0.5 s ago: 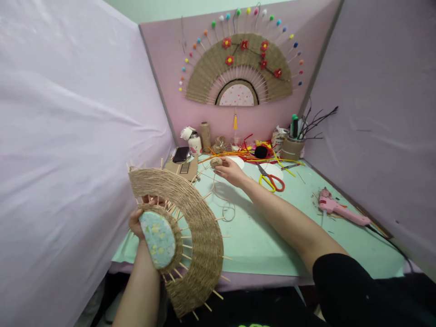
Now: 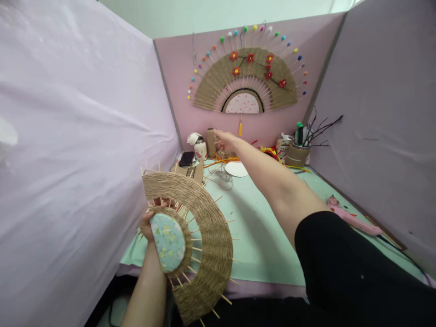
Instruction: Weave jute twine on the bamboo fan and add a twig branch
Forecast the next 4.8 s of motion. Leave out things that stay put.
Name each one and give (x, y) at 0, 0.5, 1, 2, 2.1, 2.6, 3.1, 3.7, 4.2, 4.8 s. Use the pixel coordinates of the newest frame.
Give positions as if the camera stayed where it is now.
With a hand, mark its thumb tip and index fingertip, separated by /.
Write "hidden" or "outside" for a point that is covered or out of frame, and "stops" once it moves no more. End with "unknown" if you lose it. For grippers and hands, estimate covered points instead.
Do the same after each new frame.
woven jute fan with blue floral center: (191, 241) (194, 239) (194, 239) (227, 234) (230, 233) (225, 229) (224, 228) (221, 229) (229, 220) (241, 227)
small ball of jute twine: (219, 146) (252, 178) (258, 181) (204, 160) hidden hidden hidden hidden hidden (206, 168)
loose strand of jute twine: (221, 176) (228, 166) (231, 188) hidden hidden hidden hidden (232, 164) (225, 166) (218, 169)
left hand: (154, 210)/(156, 198) (155, 210)/(159, 196) (158, 209)/(162, 195) (206, 193)/(212, 182) (211, 194)/(218, 182) (204, 192)/(206, 182) (201, 193)/(205, 185) (201, 192)/(203, 183) (205, 180)/(212, 173) (198, 163)/(195, 160)
right hand: (212, 131)/(214, 136) (231, 97)/(229, 93) (257, 179)/(259, 177) (215, 150)/(202, 161) (217, 154)/(207, 166) (224, 163)/(220, 172) (227, 171)/(225, 171) (237, 161)/(238, 163) (248, 157)/(240, 172) (245, 181)/(248, 184)

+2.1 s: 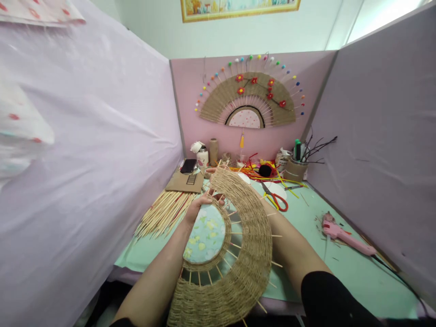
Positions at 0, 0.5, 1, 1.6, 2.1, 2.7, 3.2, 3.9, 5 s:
woven jute fan with blue floral center: (228, 242) (222, 237) (221, 237) (218, 238) (227, 229) (238, 238) (239, 232) (238, 239) (238, 239)
loose strand of jute twine: hidden hidden hidden (233, 173) (226, 176) (219, 178) stops
left hand: (212, 201)/(219, 190) (205, 199)/(208, 189) (203, 199)/(207, 192) (202, 198)/(205, 190) (207, 187)/(213, 180) (200, 171)/(198, 168) (198, 163)/(188, 160) (192, 164)/(187, 163) unknown
right hand: (219, 163)/(209, 174) (225, 172)/(221, 180) (228, 180)/(226, 180) (238, 171)/(239, 173) (249, 168)/(240, 182) (245, 191)/(247, 195) stops

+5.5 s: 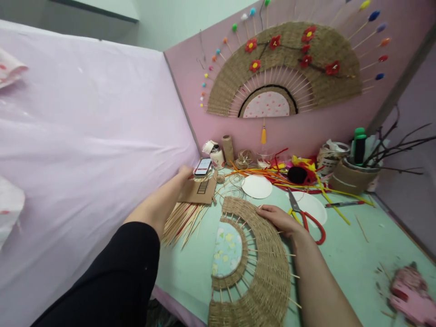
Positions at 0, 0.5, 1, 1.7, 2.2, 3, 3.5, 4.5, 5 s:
woven jute fan with blue floral center: (251, 262) (253, 256) (248, 253) (241, 242) (240, 243) (237, 240) (239, 238) (239, 232) (234, 228)
loose strand of jute twine: (234, 183) hidden hidden hidden hidden (259, 189) (263, 188) (270, 190) (261, 190)
left hand: (202, 164)/(201, 165) (224, 221)/(227, 221) (225, 231)/(228, 226) (217, 223)/(219, 221) (217, 222)/(219, 219) (214, 220)/(216, 217) (213, 220)/(215, 216) (209, 215)/(217, 213) (206, 213)/(214, 209)
right hand: (255, 210)/(257, 216) (260, 211)/(260, 210) (257, 210)/(255, 208) (269, 196)/(253, 204) (262, 199)/(254, 205) (255, 203)/(254, 204) (257, 203)/(256, 201) (261, 199)/(256, 202) (254, 203)/(254, 206)

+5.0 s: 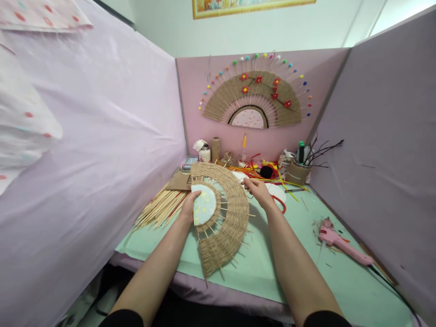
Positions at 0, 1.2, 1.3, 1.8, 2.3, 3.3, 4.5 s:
woven jute fan with blue floral center: (220, 213) (213, 199) (213, 199) (210, 195) (211, 190) stops
loose strand of jute twine: (242, 183) (243, 186) (244, 187) (244, 186) (245, 185) (245, 194) (244, 203)
left hand: (202, 193)/(207, 191) (193, 189)/(198, 184) (193, 189)/(198, 184) (190, 189)/(194, 183) (191, 183)/(195, 177) (191, 185)/(195, 181) (190, 185)/(195, 181)
right hand: (244, 179)/(242, 185) (248, 182)/(240, 188) (248, 183)/(241, 188) (247, 184)/(245, 190) (250, 183)/(244, 186) (248, 194)/(247, 198) (249, 201)/(244, 204)

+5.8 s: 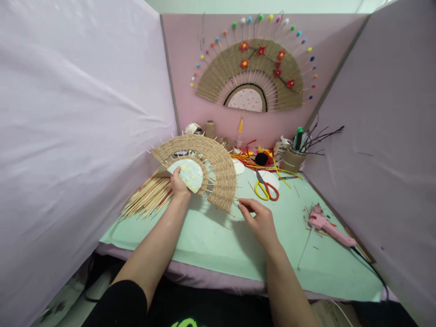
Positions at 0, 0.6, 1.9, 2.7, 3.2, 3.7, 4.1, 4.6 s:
woven jute fan with blue floral center: (199, 168) (206, 165) (198, 165) (198, 167) (204, 168) (211, 173) (213, 177) (211, 184)
loose strand of jute twine: (237, 203) (244, 201) (234, 207) (232, 213) (235, 210) (240, 208) (235, 215) (232, 217)
left hand: (179, 167)/(181, 163) (187, 165)/(190, 160) (178, 166)/(181, 162) (179, 167)/(181, 162) (185, 167)/(190, 161) (190, 166)/(195, 162) (191, 165)/(196, 162) (189, 170)/(195, 169)
right hand: (241, 205)/(237, 202) (249, 203)/(248, 198) (237, 212)/(235, 214) (235, 217)/(233, 221) (241, 208)/(240, 212) (246, 207)/(244, 204) (238, 213)/(239, 214) (234, 217)/(234, 217)

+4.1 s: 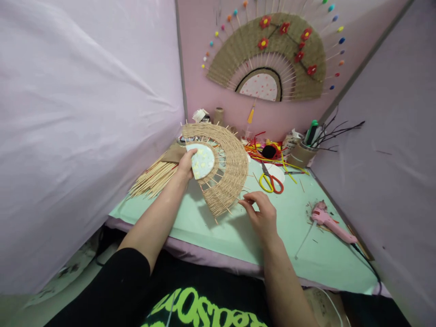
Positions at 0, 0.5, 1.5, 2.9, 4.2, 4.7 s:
woven jute fan with blue floral center: (218, 165) (216, 172) (215, 174) (219, 183) (217, 185) (205, 188)
loose strand of jute twine: (238, 202) (235, 203) (240, 199) (247, 198) (250, 195) (242, 199)
left hand: (198, 151)/(202, 149) (195, 156)/(201, 156) (196, 158)/(203, 156) (203, 164)/(211, 164) (204, 164)/(211, 164) (195, 165)/(202, 168)
right hand: (242, 200)/(243, 201) (237, 203)/(237, 203) (244, 198)/(245, 199) (248, 197)/(246, 198) (253, 193)/(255, 191) (245, 198)/(248, 194)

